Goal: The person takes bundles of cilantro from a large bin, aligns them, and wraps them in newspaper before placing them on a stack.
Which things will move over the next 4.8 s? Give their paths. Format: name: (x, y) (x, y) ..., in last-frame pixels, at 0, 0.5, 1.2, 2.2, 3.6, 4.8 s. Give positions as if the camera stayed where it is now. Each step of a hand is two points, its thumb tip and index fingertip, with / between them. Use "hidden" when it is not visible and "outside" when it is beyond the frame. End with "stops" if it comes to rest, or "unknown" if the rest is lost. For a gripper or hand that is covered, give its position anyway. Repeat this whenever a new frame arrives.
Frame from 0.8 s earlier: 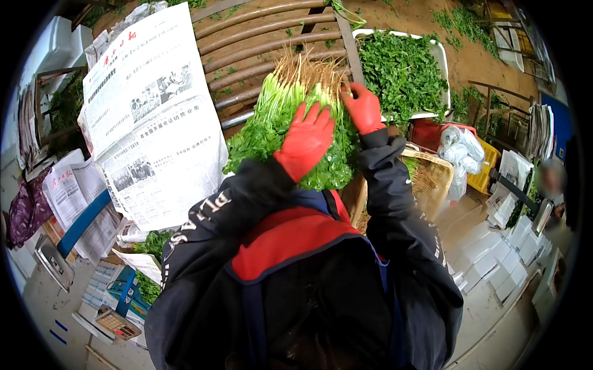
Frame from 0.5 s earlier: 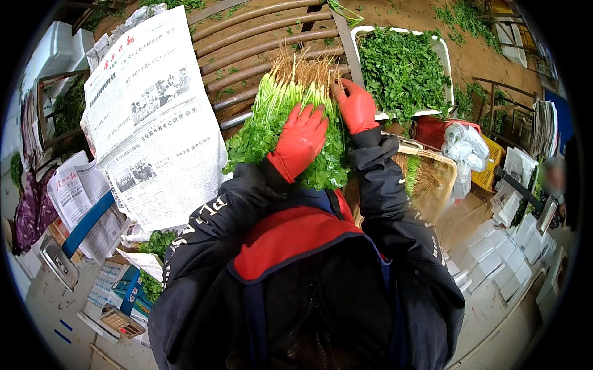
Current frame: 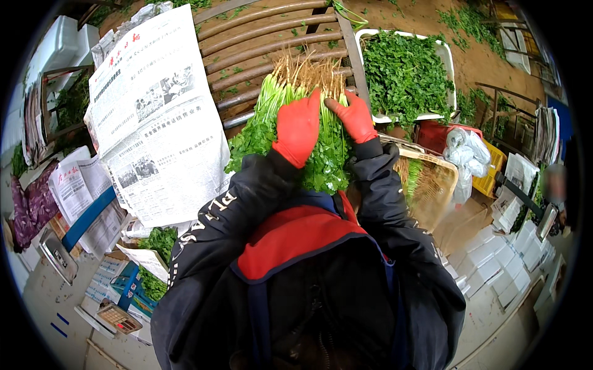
bunch of green cilantro with roots: (298, 125) (302, 124) (301, 125) (303, 126) (307, 127) (219, 201)
left hand: (313, 114)/(314, 91) (314, 109)/(308, 86) (305, 109)/(290, 85) (291, 111)/(271, 89) (291, 123)/(272, 97) (227, 221)/(185, 199)
right hand: (328, 101)/(335, 91) (336, 96)/(338, 88) (319, 94)/(329, 87) (309, 90)/(316, 75) (339, 112)/(351, 94) (259, 158)/(252, 122)

